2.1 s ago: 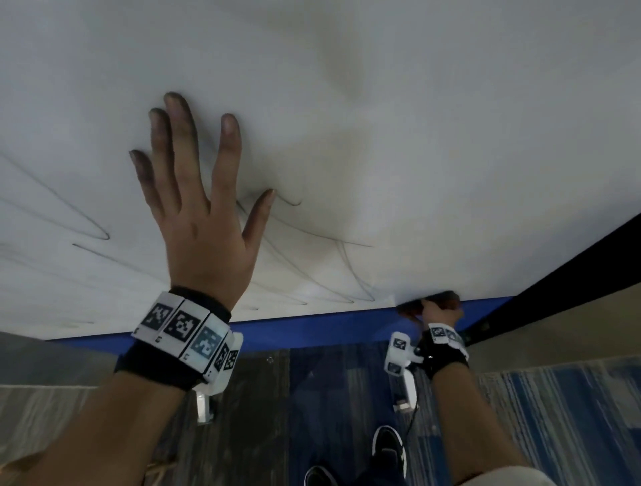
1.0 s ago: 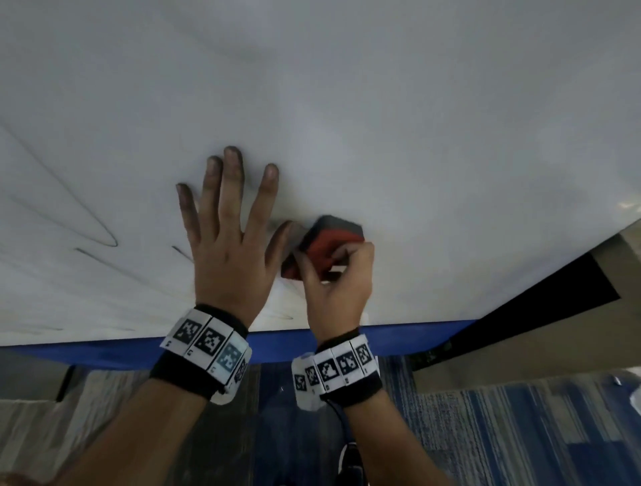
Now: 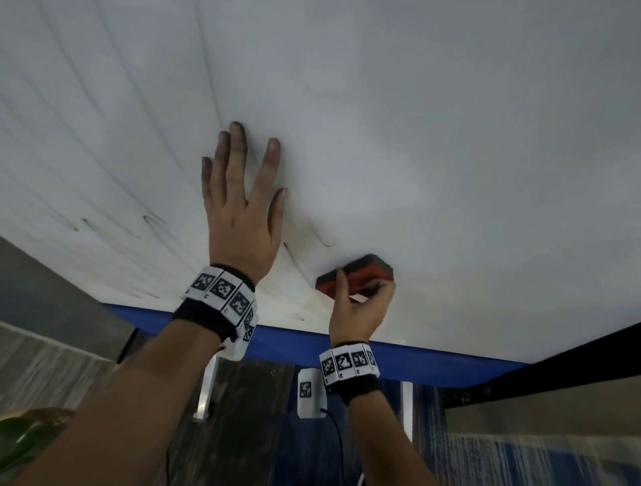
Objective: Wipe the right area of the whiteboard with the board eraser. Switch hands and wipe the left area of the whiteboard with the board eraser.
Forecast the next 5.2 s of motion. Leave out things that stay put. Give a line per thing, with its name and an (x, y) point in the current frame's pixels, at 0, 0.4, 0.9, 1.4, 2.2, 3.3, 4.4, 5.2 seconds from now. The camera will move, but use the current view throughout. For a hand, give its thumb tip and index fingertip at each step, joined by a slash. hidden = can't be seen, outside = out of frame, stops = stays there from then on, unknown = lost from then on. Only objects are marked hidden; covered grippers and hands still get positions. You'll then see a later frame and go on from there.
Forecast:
red and black board eraser: (355, 277) (326, 266) (388, 345) (337, 295) (339, 305) outside hidden hidden
left hand: (277, 186)/(264, 145) (258, 190)/(264, 150) (274, 197)/(262, 160) (280, 200)/(265, 165) (240, 212)/(267, 173) unknown
right hand: (340, 271)/(363, 283) (304, 272)/(329, 277) (369, 336)/(381, 339) (328, 299)/(346, 307) (325, 307)/(342, 312) unknown

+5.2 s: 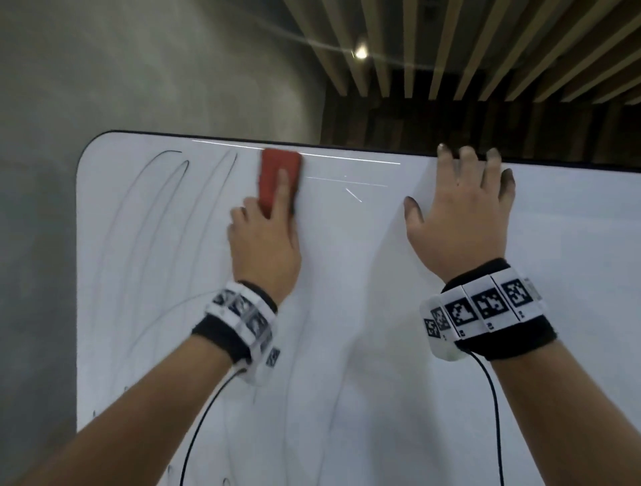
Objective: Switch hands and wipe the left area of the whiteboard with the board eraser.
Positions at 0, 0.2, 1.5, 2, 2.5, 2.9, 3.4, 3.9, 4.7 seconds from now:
red and black board eraser: (279, 184) (317, 224) (106, 202) (89, 224) (87, 291) (86, 321) (90, 292) (140, 246) (125, 324)
left hand: (290, 220)/(279, 175) (300, 257)/(321, 217) (127, 218)/(99, 190) (111, 233)/(77, 213) (109, 296)/(76, 280) (107, 323)/(73, 315) (110, 296)/(77, 286) (161, 259)/(133, 236) (142, 331)/(109, 322)
right hand: (414, 198)/(451, 152) (400, 195)/(443, 149) (269, 195)/(286, 141) (268, 196)/(281, 143) (263, 202)/(281, 147) (268, 205)/(282, 152) (275, 214)/(284, 161) (286, 214)/(289, 171) (349, 255)/(325, 218)

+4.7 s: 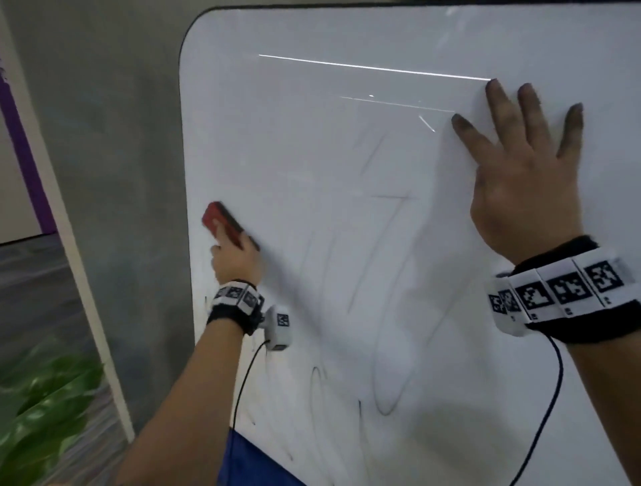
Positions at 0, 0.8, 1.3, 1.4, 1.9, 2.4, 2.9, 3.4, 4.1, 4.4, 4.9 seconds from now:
red and black board eraser: (229, 226) (276, 198) (263, 179) (318, 205) (261, 270) (285, 244) (333, 176) (375, 214) (328, 282) (396, 319) (429, 322)
left hand: (244, 235)/(215, 224) (292, 207)/(260, 187) (281, 191)/(248, 171) (340, 228)/(315, 192) (274, 276)/(244, 265) (302, 254)/(272, 234) (354, 194)/(324, 163) (395, 239)/(370, 200) (352, 297)/(318, 275) (415, 339)/(383, 306) (450, 350)/(424, 310)
right hand: (494, 163)/(470, 113) (485, 178)/(469, 125) (479, 191)/(494, 130) (477, 191)/(493, 130) (485, 197)/(494, 139) (522, 225)/(543, 166) (534, 236)/(572, 178) (545, 260)/(578, 201) (552, 292)/(574, 236) (554, 309)/(571, 253) (548, 334)/(566, 277)

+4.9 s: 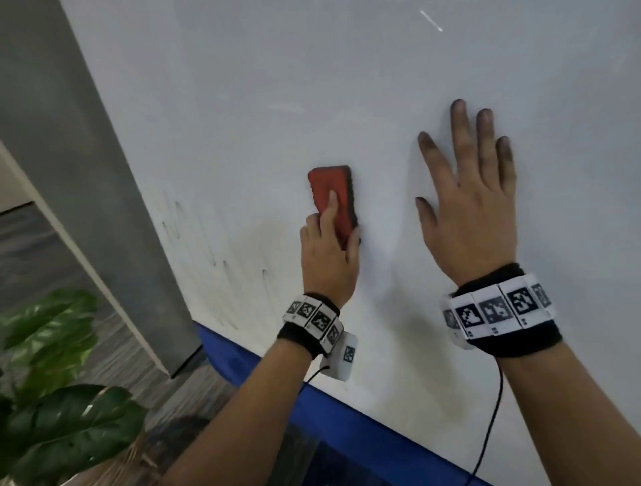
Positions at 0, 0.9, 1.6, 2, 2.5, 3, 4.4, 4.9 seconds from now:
red and black board eraser: (335, 204) (314, 252) (186, 192) (166, 173) (166, 224) (173, 260) (196, 290) (212, 281)
left hand: (357, 228)/(328, 193) (328, 273)/(311, 248) (203, 204)/(179, 187) (182, 187)/(157, 167) (174, 225)/(155, 223) (178, 258)/(163, 261) (204, 286)/(185, 289) (225, 281)/(204, 279)
right hand: (430, 195)/(436, 131) (410, 215)/(423, 159) (267, 181)/(253, 137) (245, 181)/(230, 143) (235, 182)/(227, 144) (237, 184)/(224, 148) (248, 204)/(230, 169) (271, 219)/(254, 184)

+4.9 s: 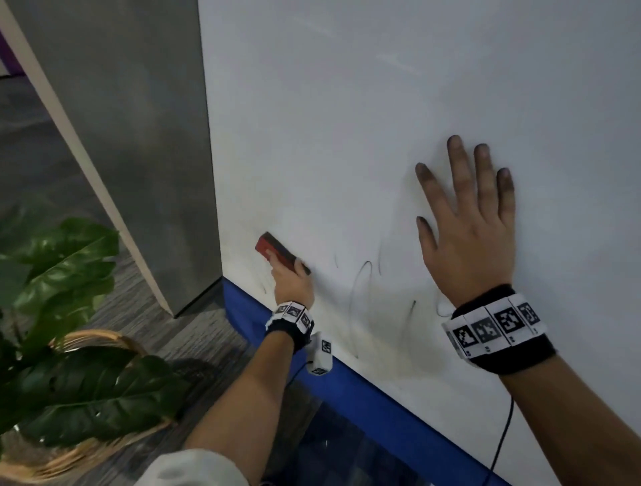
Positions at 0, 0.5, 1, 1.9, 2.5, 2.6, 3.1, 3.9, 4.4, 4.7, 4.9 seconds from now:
red and black board eraser: (281, 253) (292, 252) (318, 292) (466, 309) (398, 345) (390, 357) (398, 357) (392, 305) (342, 342) (336, 319) (324, 330)
left hand: (299, 257)/(270, 248) (309, 257)/(277, 247) (333, 295)/(300, 286) (485, 337)/(458, 298) (410, 350)/(378, 337) (402, 362)/(372, 352) (413, 364)/(381, 352) (409, 319)/(378, 300) (353, 343)/(328, 334) (350, 327)/(323, 314) (335, 330)/(309, 323)
right hand: (430, 212)/(431, 159) (450, 228)/(446, 187) (520, 275)/(541, 228) (543, 335)/(577, 292) (533, 346)/(565, 310) (523, 346)/(552, 311) (503, 353)/(523, 326) (462, 331)/(471, 294) (458, 327)/(467, 298) (447, 325)/(461, 295) (416, 321)/(427, 288)

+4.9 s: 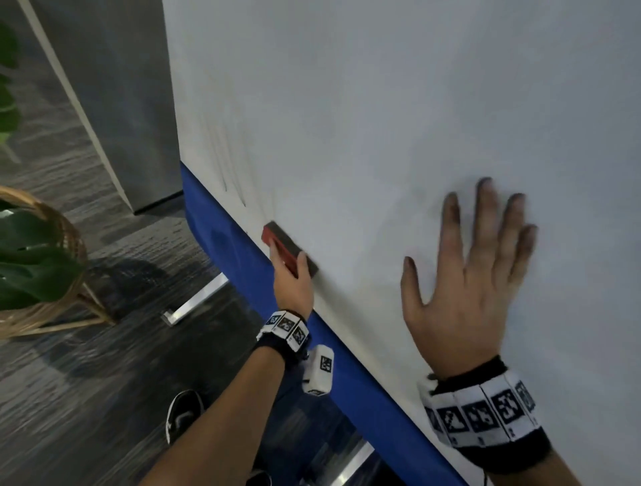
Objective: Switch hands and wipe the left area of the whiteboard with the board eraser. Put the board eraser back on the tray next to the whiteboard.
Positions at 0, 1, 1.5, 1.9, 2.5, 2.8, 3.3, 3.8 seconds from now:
red and black board eraser: (288, 250) (264, 198) (243, 125) (245, 232) (199, 101) (236, 252) outside hidden
left hand: (301, 252)/(271, 236) (278, 210)/(246, 191) (260, 140)/(224, 111) (247, 222)/(224, 221) (214, 108)/(180, 89) (243, 255)/(243, 249) unknown
right hand: (419, 248)/(459, 191) (365, 215)/(347, 144) (320, 149)/(309, 72) (312, 162)/(299, 94) (316, 167)/(301, 97) (325, 200)/(309, 146) unknown

